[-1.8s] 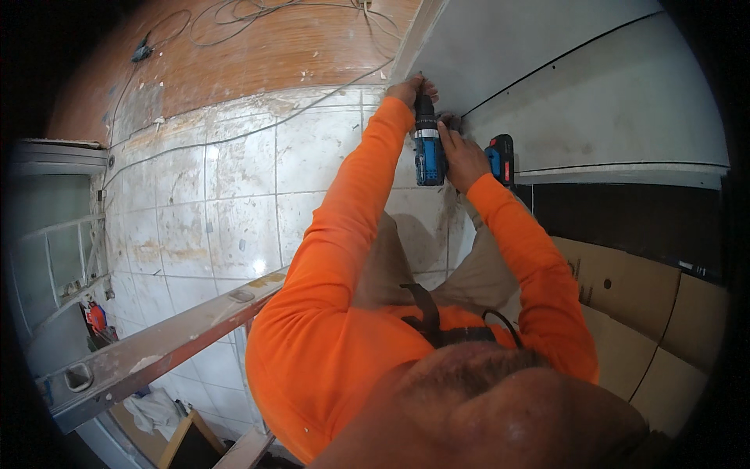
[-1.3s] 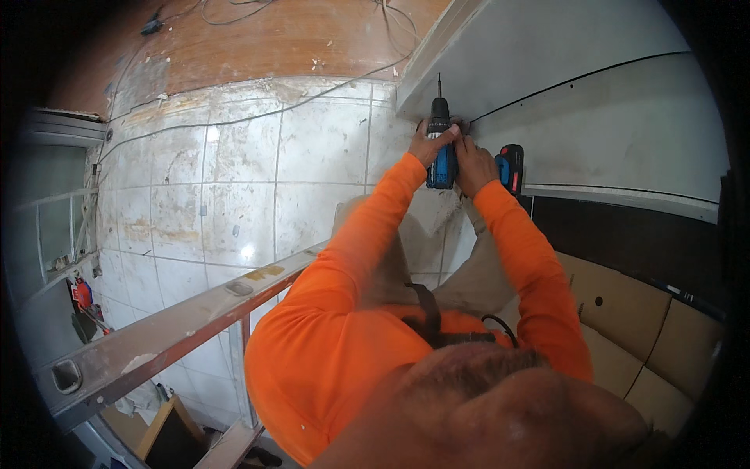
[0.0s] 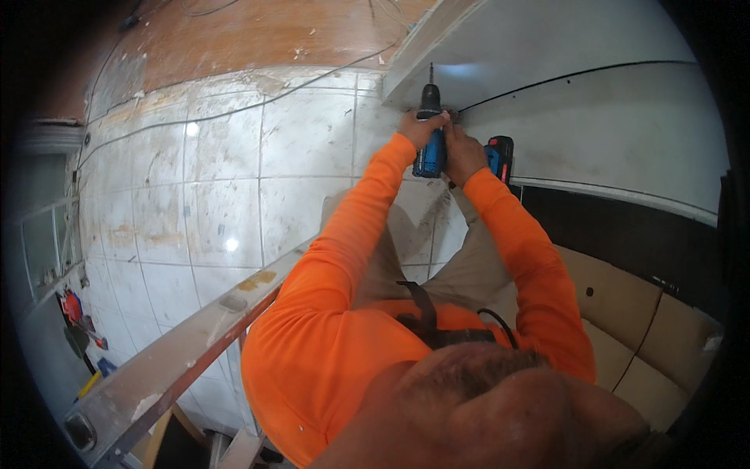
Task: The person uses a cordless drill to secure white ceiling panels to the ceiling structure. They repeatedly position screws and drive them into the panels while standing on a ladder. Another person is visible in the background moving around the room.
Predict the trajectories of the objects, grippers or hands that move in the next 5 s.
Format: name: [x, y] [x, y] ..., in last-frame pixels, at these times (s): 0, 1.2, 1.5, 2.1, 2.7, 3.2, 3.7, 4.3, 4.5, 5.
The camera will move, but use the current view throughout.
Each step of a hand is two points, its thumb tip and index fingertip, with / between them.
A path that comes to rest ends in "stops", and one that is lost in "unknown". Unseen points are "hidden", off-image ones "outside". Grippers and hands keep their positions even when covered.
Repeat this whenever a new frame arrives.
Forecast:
blue and black cordless drill: [432, 148] [432, 145] [433, 146] [434, 143] [435, 141] [438, 140] [432, 151] [462, 182] [466, 158] [501, 169]
left hand: [447, 116]/[440, 118] [448, 114]/[440, 115] [448, 113]/[441, 116] [448, 109]/[440, 114] [448, 107]/[442, 112] [446, 106]/[442, 110] [420, 95]/[416, 99] [422, 74]/[397, 55] [454, 79]/[415, 55] [410, 183]/[383, 190]
right hand: [451, 153]/[448, 117] [450, 151]/[449, 118] [453, 152]/[450, 117] [452, 148]/[451, 114] [455, 146]/[452, 115] [458, 140]/[453, 113] [458, 157]/[451, 118] [475, 197]/[467, 156] [472, 181]/[464, 142] [503, 200]/[507, 189]

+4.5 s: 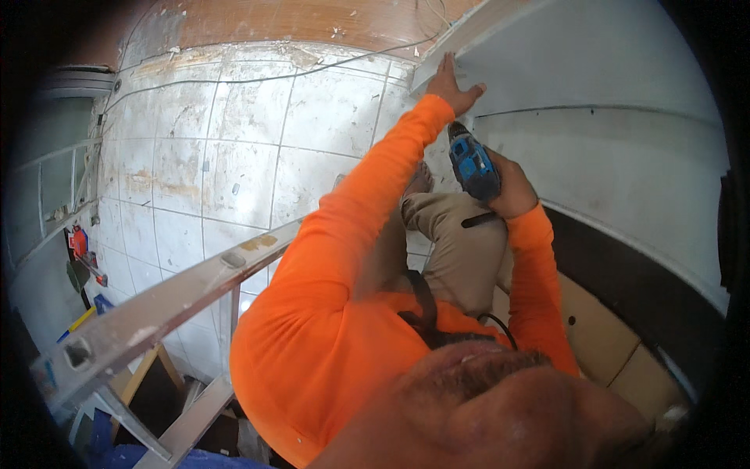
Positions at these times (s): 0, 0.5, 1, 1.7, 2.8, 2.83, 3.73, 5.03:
blue and black cordless drill: [473, 163] [507, 180] [506, 241] [483, 285] hidden hidden [84, 392] [77, 335]
left hand: [479, 83]/[446, 53] [418, 176]/[392, 177] [311, 372]/[291, 356] [330, 432]/[316, 417] [269, 458]/[271, 450] [265, 456]/[267, 448] [89, 408]/[94, 387] [74, 341]/[84, 342]
right hand: [475, 186]/[474, 148] [502, 210]/[508, 200] [513, 276]/[523, 261] [488, 294]/[501, 289] [274, 387]/[278, 374] [272, 386]/[276, 374] [88, 397]/[80, 388] [86, 231]/[89, 226]

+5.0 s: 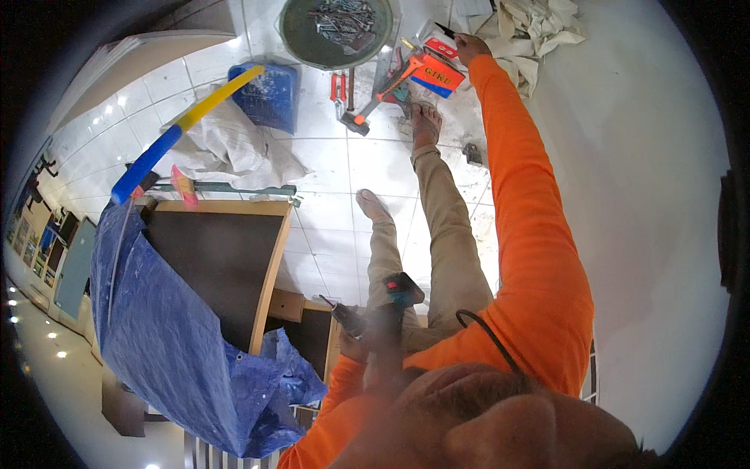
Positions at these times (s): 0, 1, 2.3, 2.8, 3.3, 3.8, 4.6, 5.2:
blue and black cordless drill: [373, 317] [368, 294] [367, 293] [364, 294] [357, 295] [353, 300] [314, 309] [287, 390]
handful of black screws: hidden hidden hidden hidden hidden [477, 59] [413, 183] hidden
left hand: [369, 329]/[357, 311] [361, 305]/[348, 285] [354, 304]/[345, 287] [350, 302]/[342, 285] [344, 302]/[335, 285] [341, 307]/[335, 290] [299, 326]/[311, 316] [283, 391]/[287, 392]
right hand: [454, 37]/[456, 34] [456, 49]/[455, 44] [462, 53]/[461, 51] [468, 55]/[468, 53] [473, 62]/[474, 62] [472, 59]/[475, 54] [418, 190]/[415, 175] [317, 410]/[317, 407]

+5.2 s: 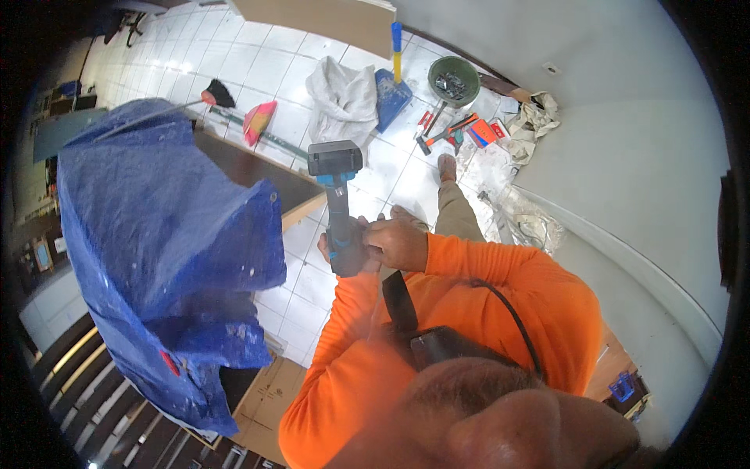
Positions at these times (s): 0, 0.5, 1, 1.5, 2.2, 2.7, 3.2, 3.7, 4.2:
blue and black cordless drill: [341, 223] [331, 235] [376, 215] [400, 229] [423, 225] [388, 301] [359, 394] [315, 402] [297, 412]
handful of black screws: hidden hidden [419, 134] [416, 118] hidden hidden [332, 391] [303, 409] [297, 417]
small black screw: hidden hidden hidden hidden hidden [339, 305] [335, 399] [310, 415] [307, 423]
left hand: [321, 236]/[345, 220] [319, 245]/[339, 231] [350, 226]/[370, 209] [375, 235]/[389, 233] [396, 236]/[405, 221] [364, 323]/[367, 309] [352, 409]/[349, 397] [318, 414]/[313, 408] [307, 424]/[301, 417]
right hand: [372, 254]/[375, 249] [376, 269]/[373, 263] [409, 142]/[411, 142] [411, 122]/[414, 118] [416, 173]/[415, 174] [338, 303]/[340, 306] [329, 401]/[333, 399] [306, 418]/[310, 415] [303, 426]/[309, 421]

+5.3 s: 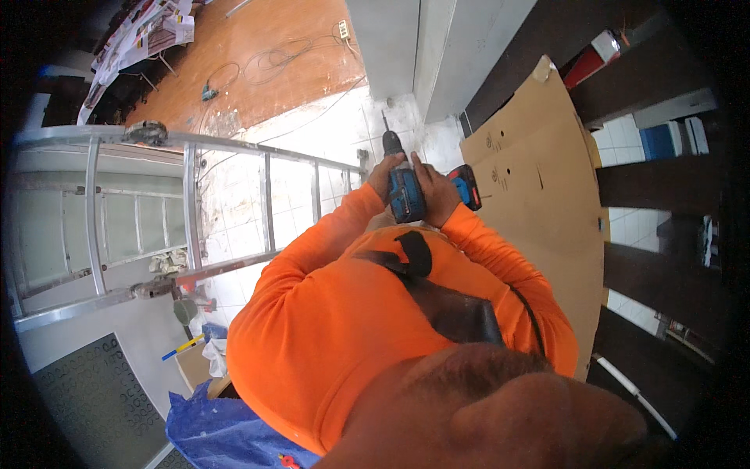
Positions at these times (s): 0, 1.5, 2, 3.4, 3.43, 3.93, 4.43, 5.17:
blue and black cordless drill: [407, 191] [413, 120] stops
small black screw: [383, 114] [400, 93] [409, 97] stops
left hand: [397, 154]/[409, 168] [371, 19]/[354, 15] [364, 16]/[345, 12] [360, 12]/[340, 8] [360, 12]/[341, 8] [362, 11]/[335, 12] [370, 13]/[339, 16] unknown
right hand: [417, 191]/[417, 154] [417, 113]/[409, 115] stops

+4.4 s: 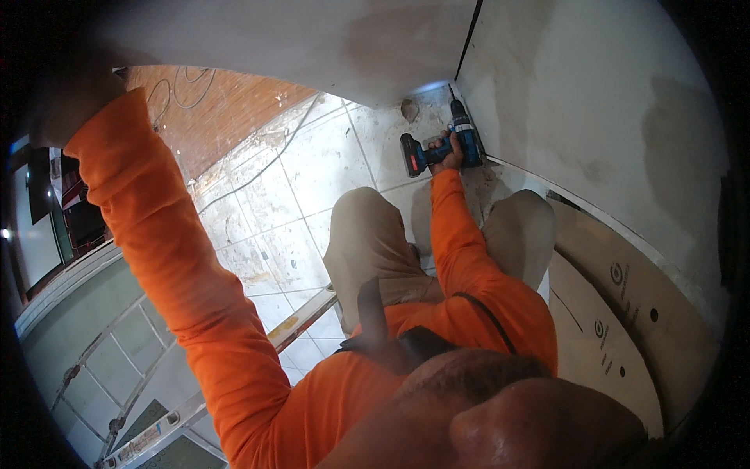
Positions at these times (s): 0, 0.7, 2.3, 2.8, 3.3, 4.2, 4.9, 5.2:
blue and black cordless drill: [458, 141] [459, 140] [459, 140] [456, 137] [457, 135] [455, 164] [479, 198] [489, 209]
handful of black screws: hidden hidden hidden hidden hidden [383, 145] [404, 131] [410, 130]
small black screw: hidden hidden hidden hidden hidden hidden [427, 109] [451, 115]
right hand: [456, 133]/[448, 130] [456, 132]/[447, 131] [454, 132]/[448, 131] [451, 131]/[444, 129] [450, 128]/[445, 122] [430, 174]/[434, 162] [456, 204]/[455, 188] [463, 209]/[464, 196]

